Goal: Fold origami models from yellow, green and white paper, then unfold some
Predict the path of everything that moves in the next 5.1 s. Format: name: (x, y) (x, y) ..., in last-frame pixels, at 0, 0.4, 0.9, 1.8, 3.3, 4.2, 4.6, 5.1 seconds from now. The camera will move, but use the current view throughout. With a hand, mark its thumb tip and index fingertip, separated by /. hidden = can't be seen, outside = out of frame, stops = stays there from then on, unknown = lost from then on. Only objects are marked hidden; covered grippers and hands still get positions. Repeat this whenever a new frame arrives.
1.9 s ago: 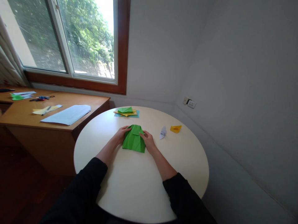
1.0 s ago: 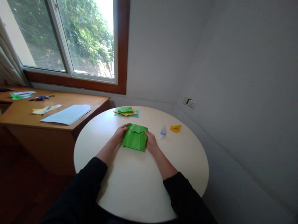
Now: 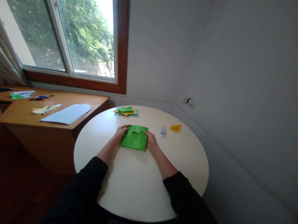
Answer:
creased green paper sheet: (135, 138) (135, 138) (134, 137) (133, 136) (133, 141) (132, 145) stops
right hand: (144, 131)/(143, 131) (143, 131)/(143, 131) (143, 133)/(142, 131) (141, 135)/(142, 129) (142, 133)/(141, 135) (140, 134)/(140, 132) (140, 134)/(138, 129) (138, 134)/(138, 130)

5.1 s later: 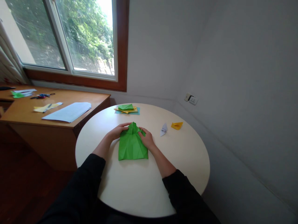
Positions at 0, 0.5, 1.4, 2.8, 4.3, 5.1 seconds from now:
left hand: (131, 129)/(134, 124) (131, 128)/(133, 127) (132, 128)/(132, 126) (128, 123)/(127, 128) (131, 127)/(130, 130) (130, 124)/(129, 128)
right hand: (139, 132)/(138, 128) (143, 128)/(142, 133) (146, 127)/(145, 132) (145, 127)/(143, 132) (139, 132)/(142, 128) (139, 131)/(141, 128)

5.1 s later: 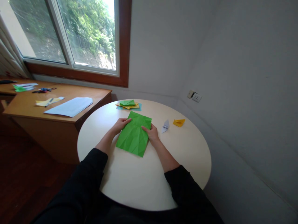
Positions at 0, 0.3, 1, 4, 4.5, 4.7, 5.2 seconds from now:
creased green paper sheet: (135, 133) (135, 133) (134, 132) (137, 138) (135, 140) (134, 140) (132, 136)
left hand: (133, 119)/(132, 124) (132, 118)/(132, 123) (129, 117)/(131, 119) (139, 123)/(139, 123) (138, 123)/(135, 120) (139, 125)/(136, 122) (131, 122)/(129, 118)

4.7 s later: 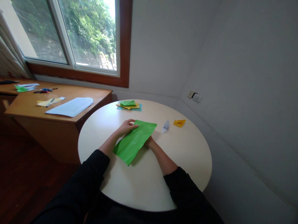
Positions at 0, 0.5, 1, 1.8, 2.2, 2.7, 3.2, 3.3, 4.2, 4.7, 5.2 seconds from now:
creased green paper sheet: (135, 141) (132, 137) (130, 130) (131, 128) (131, 128) (131, 127) (129, 126) (128, 124) (120, 113) (120, 116) (119, 118)
left hand: (139, 126)/(137, 122) (132, 123)/(130, 118) (124, 118)/(122, 111) (122, 116)/(122, 108) (122, 116)/(122, 108) (122, 115)/(121, 108) (118, 116)/(116, 109) (116, 117)/(112, 109) (113, 119)/(111, 114) stops

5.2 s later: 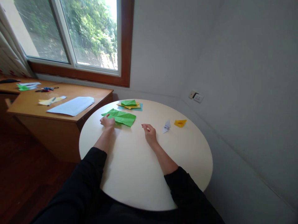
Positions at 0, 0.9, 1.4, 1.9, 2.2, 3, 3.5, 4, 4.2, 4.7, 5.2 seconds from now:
yellow origami boat: (181, 123) (181, 123) (181, 123) (181, 123) (181, 123) (181, 123) (182, 122) (188, 124) (187, 117) (152, 120) (145, 124)
left hand: (113, 119)/(110, 114) (129, 122)/(125, 116) (131, 126)/(127, 121) (124, 123)/(124, 122) (124, 122)/(124, 123) (125, 122)/(125, 123) (125, 122)/(125, 123) (125, 121)/(125, 122) (128, 118)/(129, 118) (144, 122)/(141, 113) (141, 121)/(142, 120)
right hand: (144, 125)/(141, 126) (143, 125)/(141, 126) (143, 126)/(140, 127) (161, 120)/(157, 122) (181, 122)/(178, 120) (175, 127)/(173, 125) (174, 127)/(173, 124) (181, 126)/(180, 120) (177, 123)/(177, 114) (147, 131)/(142, 123) (142, 136)/(134, 130)

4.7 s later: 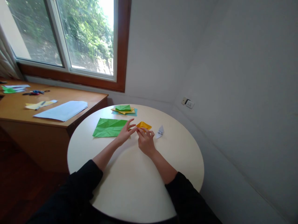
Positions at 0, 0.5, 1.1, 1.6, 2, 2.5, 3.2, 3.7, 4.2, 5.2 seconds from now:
yellow origami boat: (144, 126) (137, 130) (137, 130) stops
left hand: (137, 128)/(134, 119) (134, 126)/(136, 125) (133, 125)/(135, 126) (133, 125)/(134, 128) (133, 125)/(134, 129) (133, 125)/(134, 129) (133, 126)/(135, 129) stops
right hand: (140, 137)/(135, 129) (134, 142)/(127, 136) (135, 140)/(130, 133) (135, 140)/(131, 133) (136, 140)/(132, 133) (136, 141)/(131, 134) (135, 140)/(131, 133) (135, 139)/(132, 135) stops

